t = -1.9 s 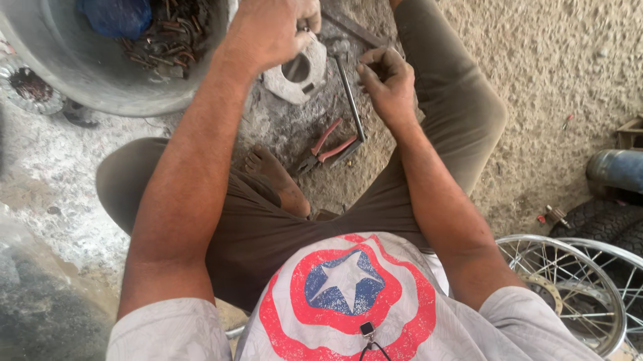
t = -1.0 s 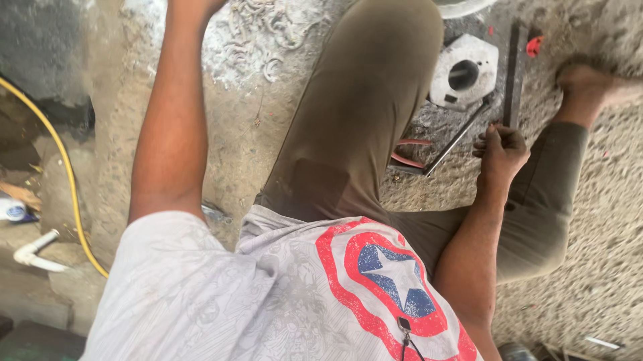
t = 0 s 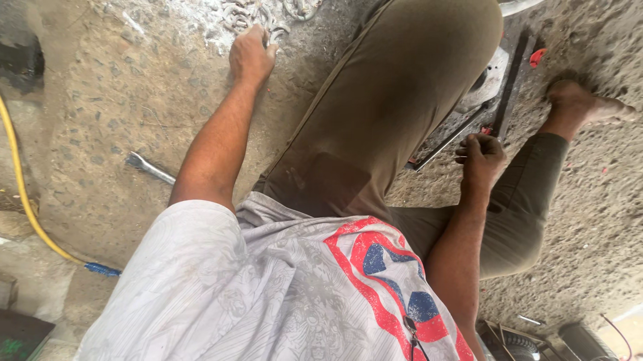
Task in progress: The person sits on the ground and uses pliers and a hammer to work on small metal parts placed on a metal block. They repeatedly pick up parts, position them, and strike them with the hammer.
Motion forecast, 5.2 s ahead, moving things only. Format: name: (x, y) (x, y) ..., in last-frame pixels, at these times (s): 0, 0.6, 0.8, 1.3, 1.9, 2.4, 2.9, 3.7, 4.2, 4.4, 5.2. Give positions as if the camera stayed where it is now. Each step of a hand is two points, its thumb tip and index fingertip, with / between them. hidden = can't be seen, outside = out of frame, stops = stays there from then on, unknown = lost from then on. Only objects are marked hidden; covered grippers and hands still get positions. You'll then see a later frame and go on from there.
small metal stem: hidden hidden hidden hidden (298, 0) outside (525, 151) (496, 147) (504, 63) (498, 70) (480, 89)
small shiny metal ring: hidden hidden hidden hidden hidden hidden hidden hidden (537, 181) (526, 159) hidden
left hand: (276, 47)/(265, 43) (279, 38)/(271, 35) (280, 22)/(275, 21) outside/(293, 2) (291, 10)/(292, 10) outside (525, 159)/(533, 148) (501, 159)/(503, 146) (508, 76)/(492, 79) (487, 112)/(498, 106) (477, 84)/(478, 82)
right hand: (471, 135)/(471, 138) (465, 136)/(465, 138) (465, 137)/(465, 139) (462, 139)/(461, 141) (461, 139)/(461, 140) (493, 127)/(491, 129) (527, 154)/(506, 152) (510, 138)/(479, 140) (561, 189)/(532, 181) (545, 163)/(516, 161) (489, 129)/(482, 131)

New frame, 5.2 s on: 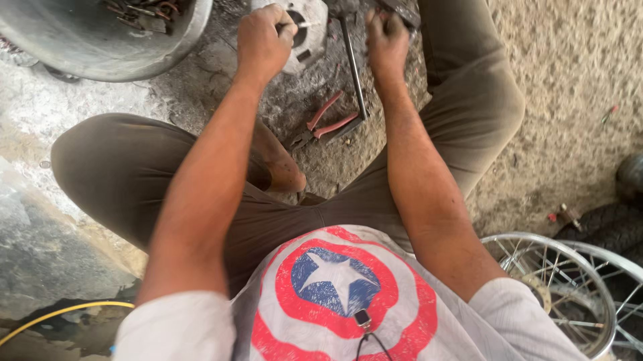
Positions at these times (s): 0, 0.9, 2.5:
metal-handled hammer: (353, 63) (368, 8) (368, 24)
left hand: (296, 25)/(294, 23) (294, 18)/(300, 19) (300, 11)/(295, 19)
right hand: (371, 20)/(370, 28) (357, 20)/(357, 30) (347, 20)/(348, 44)

